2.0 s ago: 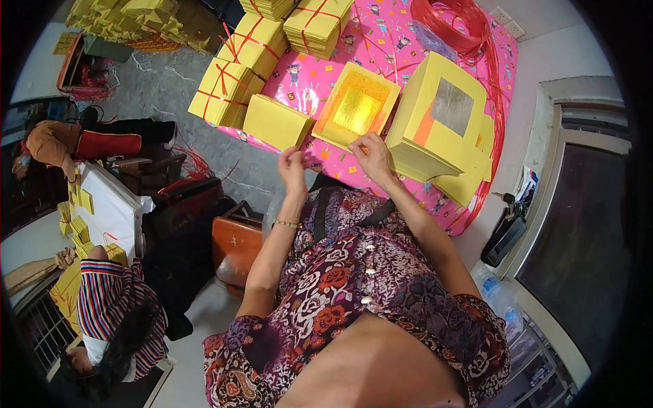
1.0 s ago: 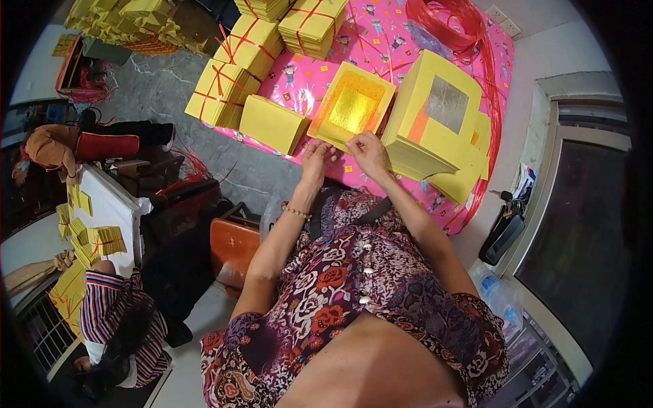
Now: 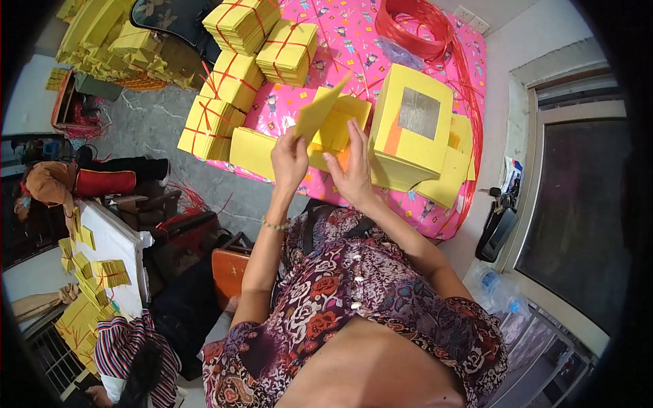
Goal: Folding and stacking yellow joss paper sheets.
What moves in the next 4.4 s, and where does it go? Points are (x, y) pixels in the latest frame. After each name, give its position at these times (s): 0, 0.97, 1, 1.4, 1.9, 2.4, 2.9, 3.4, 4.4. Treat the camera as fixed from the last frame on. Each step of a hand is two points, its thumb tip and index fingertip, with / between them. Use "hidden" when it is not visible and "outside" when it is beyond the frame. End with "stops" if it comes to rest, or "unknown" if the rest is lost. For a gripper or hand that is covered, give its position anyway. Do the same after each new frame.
yellow joss paper with gold foil: (331, 122) (342, 154) (342, 155) (344, 148) (347, 149) (353, 158) (354, 164) (354, 171) (332, 171)
left hand: (301, 140)/(301, 129) (327, 156)/(323, 132) (328, 156)/(324, 132) (331, 142)/(331, 127) (335, 146)/(326, 122) (345, 156)/(334, 128) (345, 158)/(334, 131) (345, 166)/(334, 138) (321, 161)/(315, 142)
right hand: (328, 154)/(351, 122) (346, 163)/(343, 142) (346, 163)/(344, 142) (350, 149)/(346, 137) (347, 161)/(355, 135) (351, 171)/(354, 151) unknown

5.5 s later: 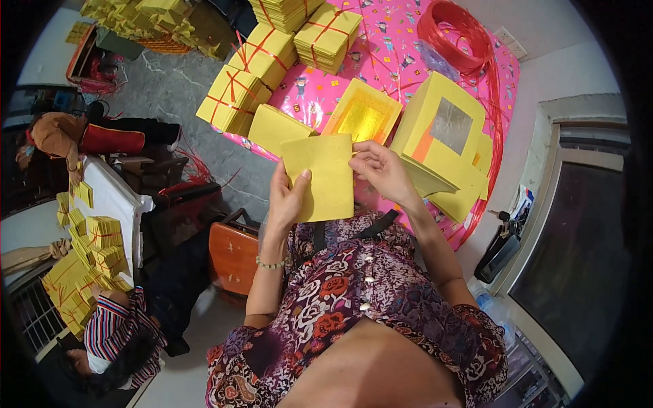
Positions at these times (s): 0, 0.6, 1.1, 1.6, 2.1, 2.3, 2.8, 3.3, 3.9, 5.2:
yellow joss paper with gold foil: (320, 176) (293, 177) (269, 134) (278, 129) stops
yellow joss paper with gold foil: (362, 119) (362, 119) (362, 119) (362, 119) (362, 119) (362, 119) (360, 122) (363, 123) (370, 120) (378, 144)
left hand: (309, 170)/(301, 149) (287, 180)/(279, 167) (259, 142)/(259, 135) (268, 136)/(263, 135) (265, 140)/(253, 148) (272, 150)/(262, 152) (331, 154)/(334, 151) (327, 155)/(317, 141) (328, 132)/(333, 122) (336, 123)/(339, 110)
right hand: (351, 161)/(350, 159) (322, 178)/(325, 178) (348, 164)/(350, 155) (348, 171)/(354, 153) (350, 167)/(354, 164) (352, 164)/(355, 162) (353, 159)/(355, 159) (354, 158)/(358, 158) (358, 147)/(390, 122) (381, 147)/(375, 130)

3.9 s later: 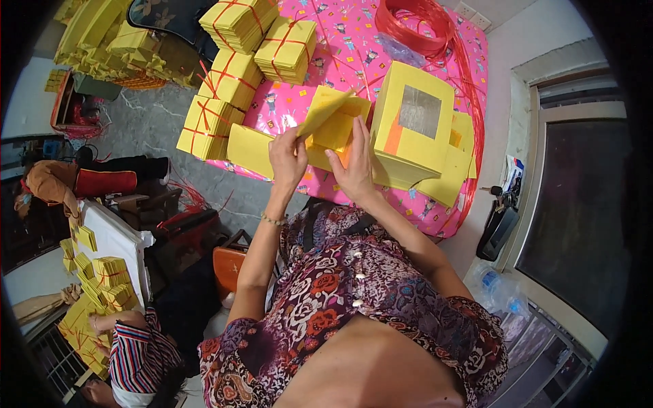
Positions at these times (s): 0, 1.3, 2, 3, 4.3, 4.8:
yellow joss paper with gold foil: (333, 122) (337, 143) (340, 152) (343, 143) (359, 162) (340, 168)
left hand: (301, 141)/(304, 131) (301, 132)/(303, 119) (321, 144)/(318, 119) (326, 127)/(328, 114) (341, 147)/(340, 132) (318, 154)/(318, 142)
right hand: (330, 150)/(358, 119) (348, 146)/(342, 131) (344, 164)/(348, 132) (352, 136)/(348, 123) (389, 133)/(383, 130) (357, 166)/(351, 162)

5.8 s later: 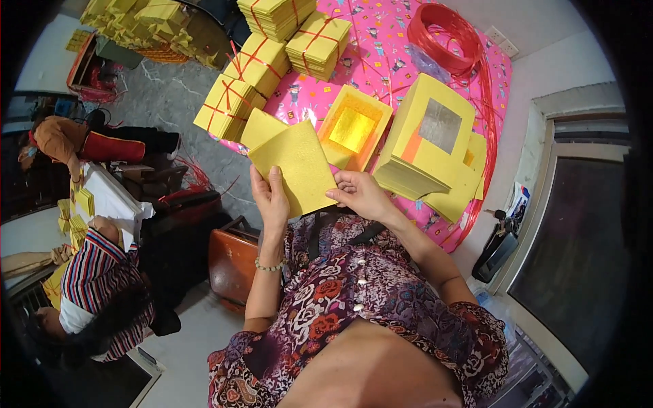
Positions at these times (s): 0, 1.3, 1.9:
yellow joss paper with gold foil: (296, 168) (275, 138) (275, 139)
left hand: (275, 167)/(268, 153) (259, 140)/(257, 136) (258, 146)/(248, 152)
right hand: (328, 193)/(331, 194) (347, 176)/(349, 158) (346, 172)/(350, 170)

